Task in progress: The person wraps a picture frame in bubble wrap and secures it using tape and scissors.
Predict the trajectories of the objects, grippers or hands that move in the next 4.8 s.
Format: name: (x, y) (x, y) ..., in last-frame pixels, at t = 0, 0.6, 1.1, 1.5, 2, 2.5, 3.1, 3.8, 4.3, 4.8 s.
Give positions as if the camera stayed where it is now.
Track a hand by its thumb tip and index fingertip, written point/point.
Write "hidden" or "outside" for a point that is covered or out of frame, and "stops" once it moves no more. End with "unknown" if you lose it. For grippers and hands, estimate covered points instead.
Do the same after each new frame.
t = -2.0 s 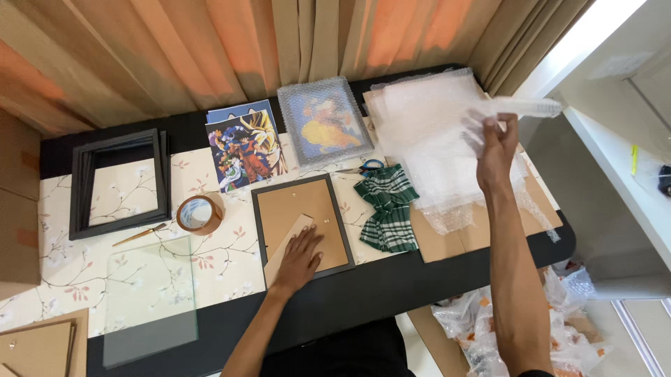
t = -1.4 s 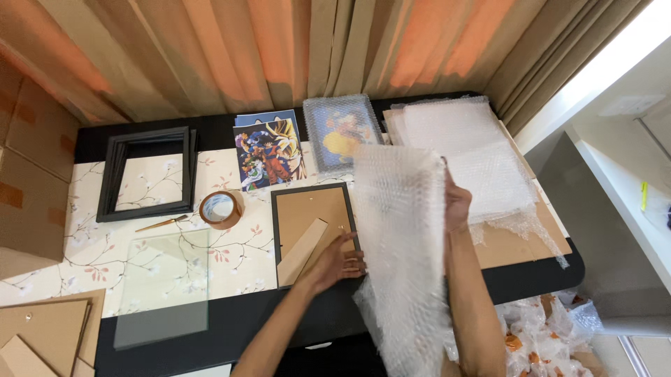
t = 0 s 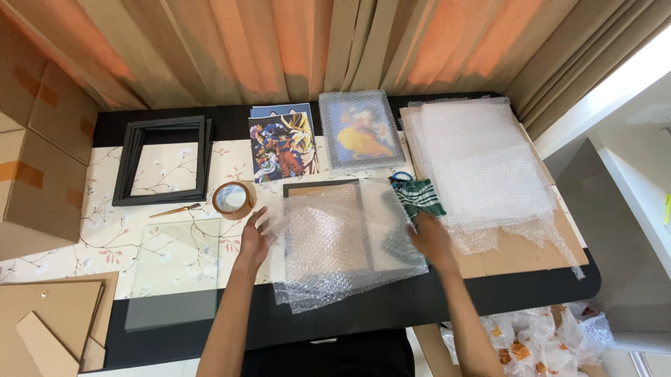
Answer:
clear bubble wrap sheet: (341, 246) (344, 237) (371, 229) (347, 223) (341, 219) (353, 229) (346, 243) (338, 258) stops
left hand: (259, 213)/(263, 208) (292, 207)/(289, 183) (325, 218)/(329, 209) (338, 200)/(333, 201) (317, 201)/(319, 208) (221, 222)/(220, 221) (199, 243)/(198, 246) (198, 227)/(198, 219) (284, 204)/(284, 197) (284, 196)/(277, 195)
right hand: (401, 232)/(411, 231) (323, 226)/(323, 210) (357, 181)/(375, 176) (344, 188)/(337, 201) (356, 201)/(351, 200) (485, 187)/(483, 187) (478, 212)/(481, 217) (457, 206)/(467, 197) (359, 193)/(360, 187) (355, 193)/(363, 192)

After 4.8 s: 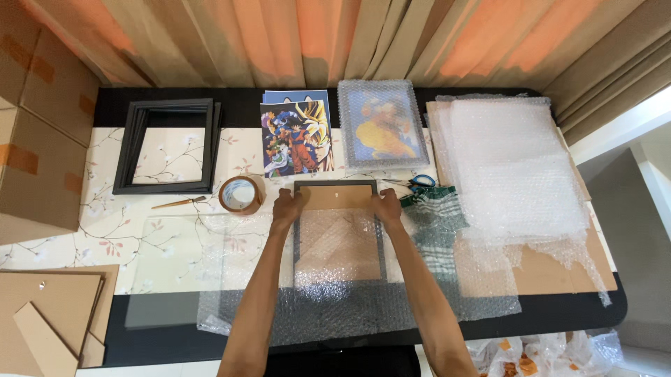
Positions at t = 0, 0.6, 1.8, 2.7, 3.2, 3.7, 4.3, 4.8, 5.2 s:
clear bubble wrap sheet: (354, 272) (354, 272) (354, 272) (354, 272) (354, 272) (354, 272) (354, 272) (376, 260) (378, 261)
black picture frame with dog picture: (338, 230) (331, 218) (332, 221) (327, 268) (328, 261) (328, 259) (328, 259) (329, 251) (331, 253)
brown tape roll: (241, 195) (241, 195) (241, 195) (241, 195) (241, 195) (240, 193) (229, 170) stops
left hand: (298, 192)/(290, 190) (290, 181)/(291, 185) (288, 175)/(286, 181) (287, 229)/(281, 233) (271, 215)/(270, 224) (243, 213)/(246, 207) (248, 199)/(247, 184) (268, 232)/(267, 215) (217, 249)/(196, 239)
right hand: (374, 194)/(381, 193) (369, 183)/(374, 180) (376, 179)/(382, 177) (362, 231)/(367, 228) (363, 225)/(370, 222) (362, 224)/(369, 222) (361, 222)/(369, 219) (361, 216)/(369, 213) (365, 216)/(372, 214)

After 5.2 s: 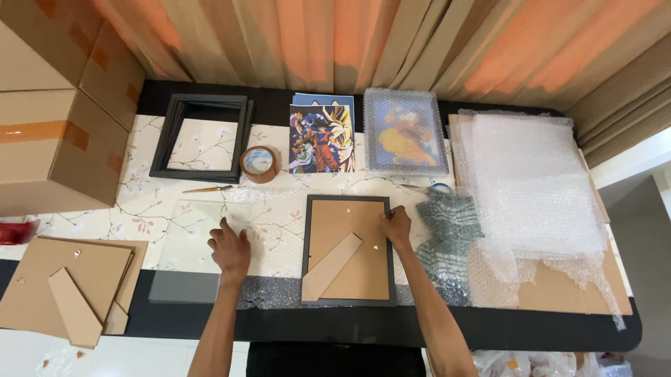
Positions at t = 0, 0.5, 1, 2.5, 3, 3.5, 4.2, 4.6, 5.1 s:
clear bubble wrap sheet: (396, 257) (389, 262) (392, 247) (388, 245) (381, 245) (355, 252) (349, 250) (353, 247) (358, 251)
black picture frame with dog picture: (348, 248) (340, 241) (339, 236) (340, 236) (336, 236) (314, 239) (317, 239) (327, 237) (335, 238)
left hand: (243, 232)/(225, 221) (227, 220)/(221, 208) (230, 214)/(227, 197) (300, 240)/(300, 227) (290, 235)/(291, 230) (271, 238)/(273, 237) (274, 239)/(271, 239) (273, 237)/(270, 238) (279, 235)/(277, 236)
right hand: (385, 214)/(392, 214) (377, 210)/(386, 211) (373, 203)/(381, 202) (384, 230)/(385, 226) (381, 233)/(378, 231) (358, 233)/(357, 232) (354, 231)/(359, 229) (366, 228)/(370, 227) (372, 231)/(377, 228)

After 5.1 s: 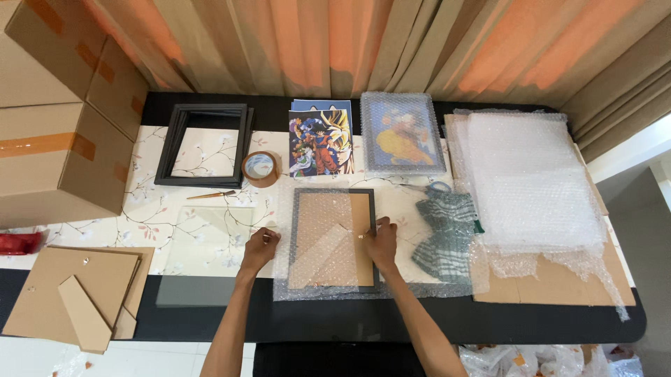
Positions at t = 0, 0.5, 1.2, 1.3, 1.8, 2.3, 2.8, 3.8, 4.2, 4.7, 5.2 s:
clear bubble wrap sheet: (348, 241) (348, 240) (358, 243) (357, 243) (359, 244) (358, 243) (356, 242) (353, 240) (348, 239) (317, 242) (298, 241)
black picture frame with dog picture: (333, 239) (335, 240) (335, 240) (335, 240) (335, 240) (336, 240) (334, 237) (331, 236) (324, 235) (297, 231) (275, 235)
left hand: (278, 237)/(277, 239) (288, 232)/(288, 237) (298, 241)/(293, 230) (302, 242)/(295, 229) (305, 244)/(297, 230) (300, 248)/(291, 236) (292, 246)/(288, 244) (294, 241)/(283, 235) (295, 233)/(289, 236) (287, 226)/(276, 226) (246, 232)/(239, 230)
right hand: (369, 231)/(374, 228) (350, 241)/(356, 239) (382, 245)/(383, 242) (383, 246)/(383, 243) (391, 251)/(392, 244) (379, 251)/(381, 245) (378, 248)/(376, 246) (370, 247)/(370, 240) (369, 243)/(365, 241) (324, 250)/(320, 245) (315, 246)/(315, 232)

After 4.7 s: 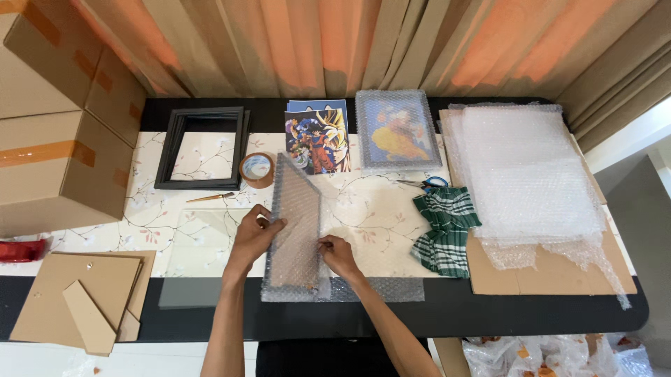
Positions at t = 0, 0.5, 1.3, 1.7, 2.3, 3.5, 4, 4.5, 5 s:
clear bubble wrap sheet: (315, 239) (296, 239) (294, 240) (299, 238) (343, 231) (359, 242) (350, 246) stops
black picture frame with dog picture: (295, 228) (273, 233) (272, 238) (283, 233) (339, 226) (358, 241) (350, 245) stops
left hand: (284, 223)/(273, 224) (244, 231)/(237, 229) (238, 235)/(232, 237) (263, 224)/(255, 219) (358, 217)/(340, 203) (329, 245)/(318, 229) (321, 231)/(313, 233) (310, 224)/(302, 223) (319, 215)/(319, 204)
right hand: (323, 248)/(318, 243) (313, 243)/(313, 229) (311, 220)/(316, 216) (312, 219)/(313, 218) (355, 220)/(348, 218) (396, 244)/(403, 242) (387, 244)/(393, 236) (375, 232)/(385, 216) (370, 235)/(381, 217)

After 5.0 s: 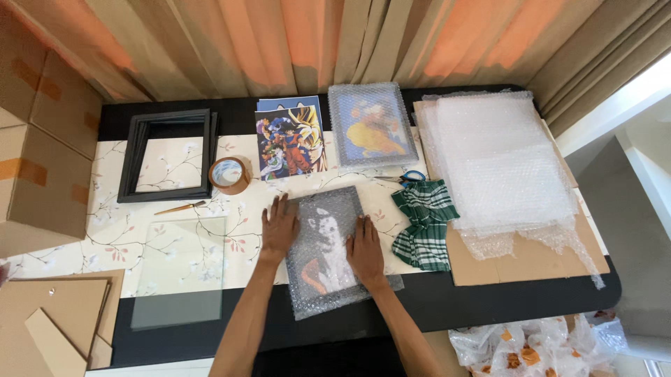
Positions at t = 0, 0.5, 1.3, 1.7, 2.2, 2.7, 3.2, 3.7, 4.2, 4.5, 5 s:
clear bubble wrap sheet: (327, 249) (315, 264) (323, 257) (328, 251) (327, 257) (327, 260) (324, 259) stops
black picture frame with dog picture: (327, 249) (315, 267) (321, 263) (329, 257) stops
brown tape roll: (230, 175) (230, 175) (230, 175) (230, 175) (230, 175) (230, 175) (230, 175) (225, 171) (238, 175) (258, 195) (299, 200)
left hand: (297, 220)/(296, 208) (253, 248)/(252, 249) (298, 203)/(300, 201) (286, 210)/(290, 199) (286, 215)/(293, 215) (287, 233)/(297, 222) (278, 221)/(282, 219) (238, 187)/(246, 172) (240, 181)/(241, 165) (259, 194)/(252, 177) (297, 203)/(298, 186)
right hand: (350, 237)/(360, 217) (326, 236)/(323, 215) (381, 222)/(380, 220) (376, 206)/(371, 200) (377, 213)/(369, 214) (347, 227)/(341, 204) (349, 235)/(338, 222) (348, 241)/(337, 222) (347, 240)/(337, 221) (312, 230)/(310, 220) (305, 216)/(307, 215)

